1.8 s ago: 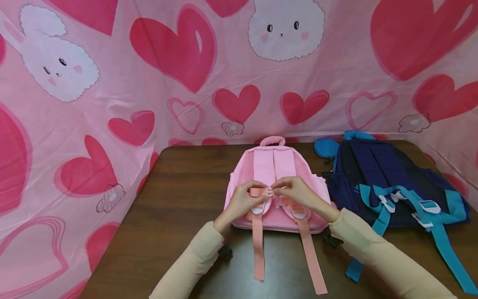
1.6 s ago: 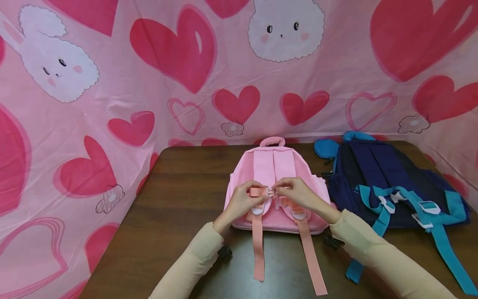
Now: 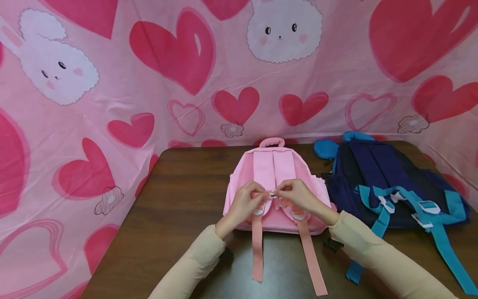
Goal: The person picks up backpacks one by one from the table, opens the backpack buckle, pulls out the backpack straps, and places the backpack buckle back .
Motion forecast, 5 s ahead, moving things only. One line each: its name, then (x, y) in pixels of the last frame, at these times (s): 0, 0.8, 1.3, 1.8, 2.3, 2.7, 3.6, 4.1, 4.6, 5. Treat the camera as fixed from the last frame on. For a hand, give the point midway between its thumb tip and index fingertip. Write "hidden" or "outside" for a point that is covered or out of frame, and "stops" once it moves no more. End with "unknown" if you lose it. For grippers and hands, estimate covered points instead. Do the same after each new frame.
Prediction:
left hand: (267, 196) (264, 197) (262, 204) (264, 212) (267, 219) (270, 220) (266, 196) (269, 196) stops

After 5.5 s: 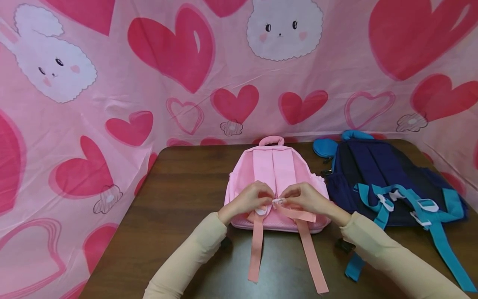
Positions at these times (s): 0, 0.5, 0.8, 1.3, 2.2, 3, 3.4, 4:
small pale pink buckle: (279, 201) (279, 201) (279, 200) (280, 201) (283, 206) (285, 208) (285, 209) (286, 214)
right hand: (282, 202) (283, 202) (283, 202) (284, 202) (287, 206) (290, 208) (289, 210) (289, 214)

